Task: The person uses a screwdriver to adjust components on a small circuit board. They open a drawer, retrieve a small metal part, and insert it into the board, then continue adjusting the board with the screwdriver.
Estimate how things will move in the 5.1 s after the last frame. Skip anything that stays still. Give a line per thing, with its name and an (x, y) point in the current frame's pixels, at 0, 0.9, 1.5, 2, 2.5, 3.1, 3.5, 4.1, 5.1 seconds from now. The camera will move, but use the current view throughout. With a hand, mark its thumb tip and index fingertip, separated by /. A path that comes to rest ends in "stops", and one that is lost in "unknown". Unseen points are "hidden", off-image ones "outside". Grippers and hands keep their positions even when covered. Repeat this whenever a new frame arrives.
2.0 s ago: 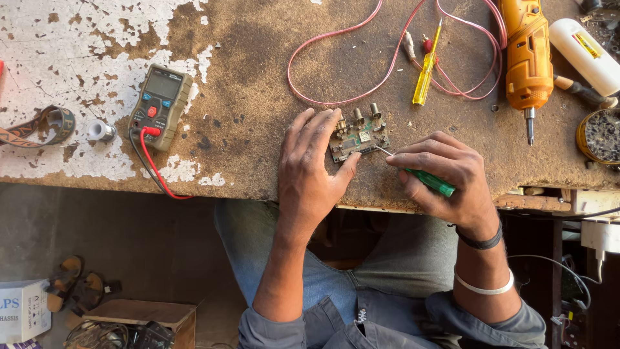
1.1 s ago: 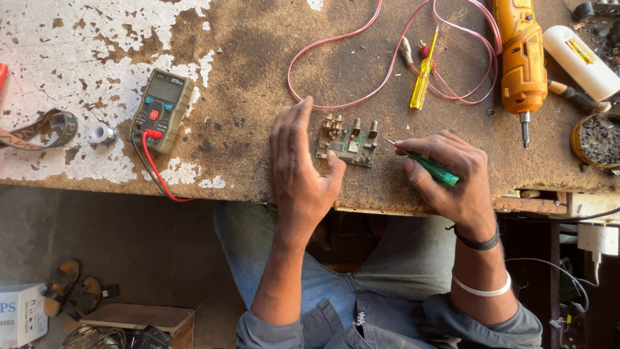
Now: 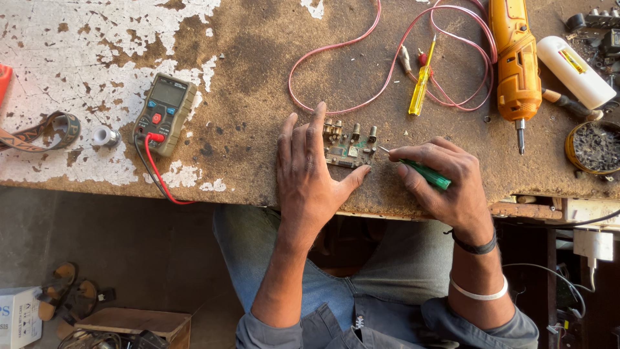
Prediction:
green-handled screwdriver: (415, 168) (406, 183) (408, 180) (404, 181) (400, 180) (400, 176) (400, 175) (400, 177) (404, 187)
left hand: (369, 172)/(319, 105) (369, 174)/(324, 106) (369, 173)/(325, 106) (367, 174)/(325, 108) (367, 172)/(329, 108) (361, 179)/(368, 154) (361, 180)/(367, 155) (362, 178)/(360, 164) (358, 177)/(343, 117)
right hand: (399, 171)/(395, 154) (399, 194)/(383, 176) (399, 194)/(385, 174) (398, 194)/(383, 172) (393, 192)/(376, 172) (396, 188)/(379, 165) (396, 188)/(378, 166) (397, 189)/(378, 168) (394, 196)/(383, 175)

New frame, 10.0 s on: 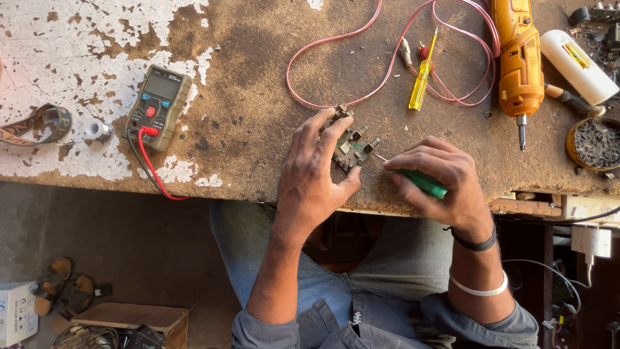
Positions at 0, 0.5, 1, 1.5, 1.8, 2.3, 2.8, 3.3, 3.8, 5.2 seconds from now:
green-handled screwdriver: (410, 174) (415, 169) (413, 167) (412, 166) (399, 181) (396, 184) (396, 180) (399, 179) (400, 180) (397, 175)
left hand: (359, 170)/(349, 117) (339, 164)/(352, 123) (337, 163)/(347, 153) (362, 171)/(349, 127) (364, 172)/(348, 128) (368, 183)/(352, 119) (368, 181)/(356, 128) (367, 182)/(359, 132) (367, 182)/(360, 133) (367, 181)/(353, 133)
right hand: (395, 181)/(390, 166) (400, 173)/(397, 158) (396, 171)/(395, 155) (395, 172)/(394, 155) (391, 189)/(379, 170) (387, 192)/(373, 170) (386, 189)/(375, 169) stops

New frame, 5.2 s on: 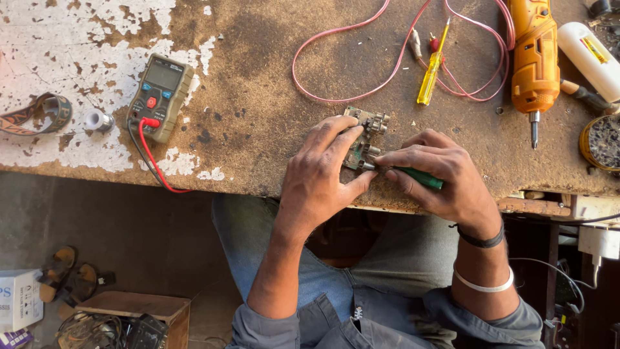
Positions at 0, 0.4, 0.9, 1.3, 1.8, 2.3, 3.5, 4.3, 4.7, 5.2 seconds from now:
green-handled screwdriver: (404, 170) (408, 176) (405, 176) (405, 177) (403, 175) (403, 174) (405, 175) (403, 177) (419, 171) (438, 170)
left hand: (372, 175)/(360, 125) (371, 175)/(360, 127) (371, 175)/(359, 128) (371, 174)/(360, 129) (370, 175)/(360, 129) (370, 175)/(360, 128) (372, 174)/(360, 128) (372, 174)/(360, 128) (372, 175)/(361, 126) (369, 170)/(352, 104)
right hand: (390, 181)/(383, 160) (391, 185)/(385, 166) (391, 185)/(381, 165) (391, 187)/(380, 165) (391, 183)/(379, 160) (390, 183)/(380, 160) (391, 185)/(382, 163) (388, 187)/(379, 164) (401, 176)/(398, 161) (413, 162)/(418, 150)

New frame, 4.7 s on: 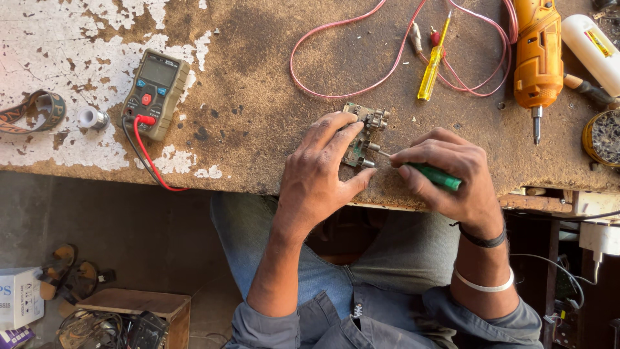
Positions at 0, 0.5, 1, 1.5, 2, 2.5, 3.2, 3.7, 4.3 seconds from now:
small green circuit board: (357, 137) (353, 133) (355, 132) (354, 132) (350, 147) (357, 144) (352, 140) stops
green-handled screwdriver: (418, 168) (438, 167) (435, 142) (431, 147) (431, 147) (427, 153) (416, 170) stops
left hand: (372, 173)/(360, 123) (368, 168)/(350, 101) (358, 170)/(349, 105) (370, 163)/(327, 89) (342, 143)/(319, 91) (375, 171)/(340, 95) (358, 171)/(331, 89) stops
right hand: (401, 173)/(397, 158) (413, 159)/(418, 146) (415, 144)/(421, 121) (412, 148)/(416, 126) (413, 147)/(429, 127) (409, 153)/(422, 139) (406, 176)/(406, 163) stops

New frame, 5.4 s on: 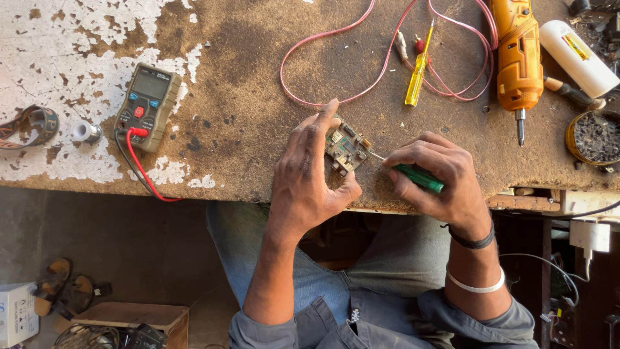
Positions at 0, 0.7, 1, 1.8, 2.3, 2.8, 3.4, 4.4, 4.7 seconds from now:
small green circuit board: (344, 146) (343, 146) (344, 146) (348, 144) (353, 143) stops
left hand: (350, 175)/(331, 100) (349, 177)/(329, 100) (351, 175)/(330, 100) (359, 174)/(334, 103) (361, 170)/(340, 103) (362, 170)/(341, 105) (362, 175)/(346, 108) (364, 176)/(348, 109) (362, 170)/(346, 110)

